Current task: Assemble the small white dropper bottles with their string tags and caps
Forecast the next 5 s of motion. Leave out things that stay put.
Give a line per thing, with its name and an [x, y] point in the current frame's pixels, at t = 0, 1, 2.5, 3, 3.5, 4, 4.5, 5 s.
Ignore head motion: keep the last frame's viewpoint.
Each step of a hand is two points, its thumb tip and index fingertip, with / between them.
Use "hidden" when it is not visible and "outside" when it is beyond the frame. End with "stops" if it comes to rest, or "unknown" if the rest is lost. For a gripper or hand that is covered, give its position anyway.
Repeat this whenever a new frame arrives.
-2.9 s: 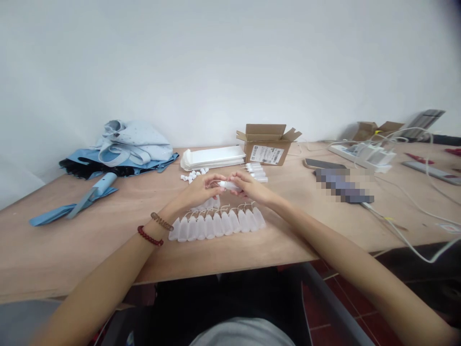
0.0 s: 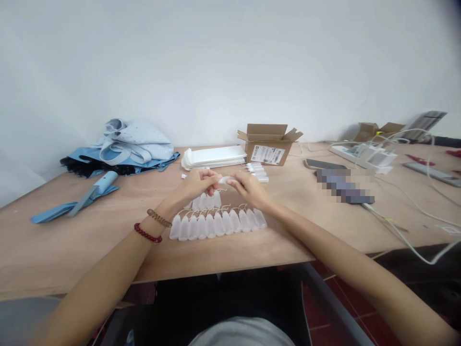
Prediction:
small white dropper bottle with string: [227, 180] [254, 177] [260, 179] [264, 181] stops
small white dropper bottle with string: [261, 218] [261, 218] [261, 218] [261, 219] [248, 192] [228, 191] [225, 193] [227, 183]
small white cap: [219, 180] [246, 179] [254, 180] [256, 181] hidden hidden hidden hidden
small white cap: hidden hidden hidden [210, 176] [218, 183] [223, 181] [222, 184] [221, 180]
left hand: [224, 178]/[219, 186] [181, 175]/[186, 172] unknown
right hand: [227, 181]/[230, 188] [251, 177]/[253, 182] [262, 180]/[262, 176] [254, 217]/[270, 219] [245, 191]/[251, 200] [232, 194]/[230, 195] [225, 197]/[230, 199] [233, 182]/[225, 184]

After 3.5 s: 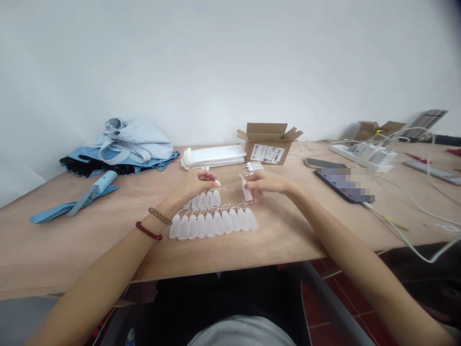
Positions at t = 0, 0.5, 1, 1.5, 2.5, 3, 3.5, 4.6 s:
small white dropper bottle with string: [247, 191] [228, 190] [224, 192] [227, 182] [229, 184] [229, 181] stops
left hand: [221, 185]/[217, 180] [225, 184]/[223, 179] [225, 187]/[225, 184] [223, 182]/[220, 180] [226, 184]/[225, 186] [224, 180]/[225, 185] [224, 180]/[222, 186] [223, 175]/[221, 188]
right hand: [245, 190]/[251, 199] [231, 193]/[230, 194] [225, 196]/[230, 198] [232, 181]/[224, 183] [232, 178]/[230, 182] [234, 176]/[231, 180] [229, 180]/[229, 180] [229, 182]/[224, 177]

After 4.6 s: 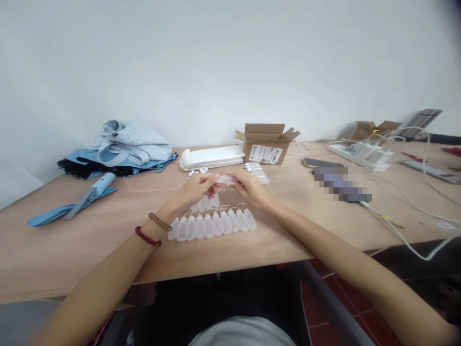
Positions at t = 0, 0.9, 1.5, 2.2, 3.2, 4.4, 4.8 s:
small white dropper bottle with string: [225, 180] [232, 186] [254, 168] [258, 183] [258, 182] [262, 183] [262, 183]
small white dropper bottle with string: [250, 220] [250, 220] [250, 220] [250, 220] [250, 220] [256, 219] [235, 193]
small white cap: [218, 180] [224, 186] [247, 167] [253, 184] [252, 182] [253, 183] hidden
small white cap: hidden hidden hidden hidden [190, 184] [211, 180] [219, 186]
left hand: [221, 175]/[220, 189] [226, 186]/[225, 194] [208, 174]/[203, 186] [190, 179]/[194, 178] [188, 185]/[189, 184] [212, 180]/[215, 180] [222, 187]/[222, 184]
right hand: [227, 182]/[223, 177] [230, 179]/[237, 193] [255, 174]/[257, 177] [263, 186]/[264, 180] [263, 184]/[263, 178] [249, 216]/[263, 220] [235, 193]/[237, 195]

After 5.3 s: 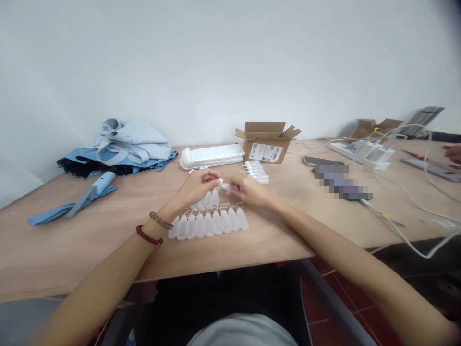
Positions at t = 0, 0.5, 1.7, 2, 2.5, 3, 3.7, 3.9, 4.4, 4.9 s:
small white dropper bottle with string: [227, 186] [225, 184] [224, 183] [224, 183] [225, 183] [225, 184] [226, 180] [226, 180] [240, 172] [256, 183]
small white cap: [220, 181] [218, 181] [219, 179] [218, 180] [219, 181] [220, 181] [218, 180] [218, 180] [233, 173] [252, 184]
left hand: [223, 181]/[221, 180] [221, 180]/[219, 179] [222, 181]/[222, 181] [221, 175]/[216, 188] [221, 177]/[220, 186] [223, 184]/[224, 186] [221, 176]/[220, 190] [222, 179]/[220, 189] [211, 173]/[211, 181] [193, 174]/[193, 180]
right hand: [229, 191]/[231, 190] [227, 189]/[228, 187] [226, 185]/[222, 184] [225, 185]/[220, 183] [227, 184]/[222, 183] [229, 184]/[226, 186] [229, 184]/[224, 178] [228, 183]/[225, 180] [241, 171]/[244, 179] [259, 185]/[262, 184]

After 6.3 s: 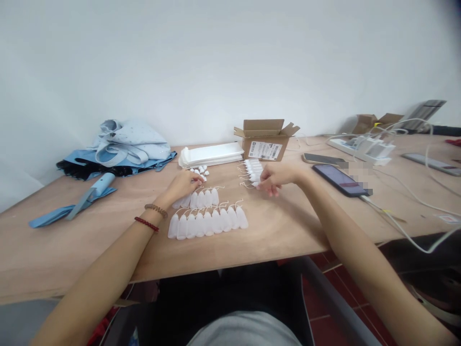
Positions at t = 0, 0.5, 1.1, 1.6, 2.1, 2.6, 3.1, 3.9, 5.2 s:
small white dropper bottle with string: [242, 217] [242, 217] [244, 217] [234, 189] [230, 182] [229, 184] [226, 185] [229, 185] [229, 181]
small white cap: hidden [204, 173] [208, 176] [215, 180] [220, 183] [219, 184] [217, 185] [221, 184] [221, 180]
left hand: [201, 182]/[206, 182] [204, 173]/[208, 171] [206, 174]/[210, 181] [217, 178]/[219, 185] [221, 181]/[216, 193] [229, 186]/[222, 192] [231, 189]/[217, 190] [228, 184]/[222, 194] [224, 177]/[221, 190]
right hand: [258, 190]/[269, 191] [260, 187]/[263, 191] [238, 219]/[255, 223] [232, 191]/[239, 197] [225, 188]/[235, 184] [226, 188]/[232, 184] [228, 185]/[231, 186] [226, 186]/[232, 186] [226, 185]/[233, 182]

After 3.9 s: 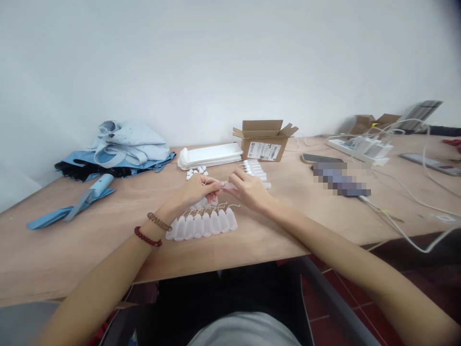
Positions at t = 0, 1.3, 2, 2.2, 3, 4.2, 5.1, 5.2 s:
left hand: [227, 185]/[221, 195] [223, 178]/[220, 191] [224, 181]/[220, 193] [224, 183]/[223, 186] [223, 186]/[225, 189] [223, 179]/[216, 191] [204, 172]/[205, 173] [204, 174]/[207, 173]
right hand: [224, 187]/[231, 186] [225, 186]/[232, 183] [224, 187]/[232, 184] [224, 186]/[232, 183] [227, 182]/[236, 193] [228, 172]/[237, 184] [269, 145]/[266, 148] [275, 140]/[270, 145]

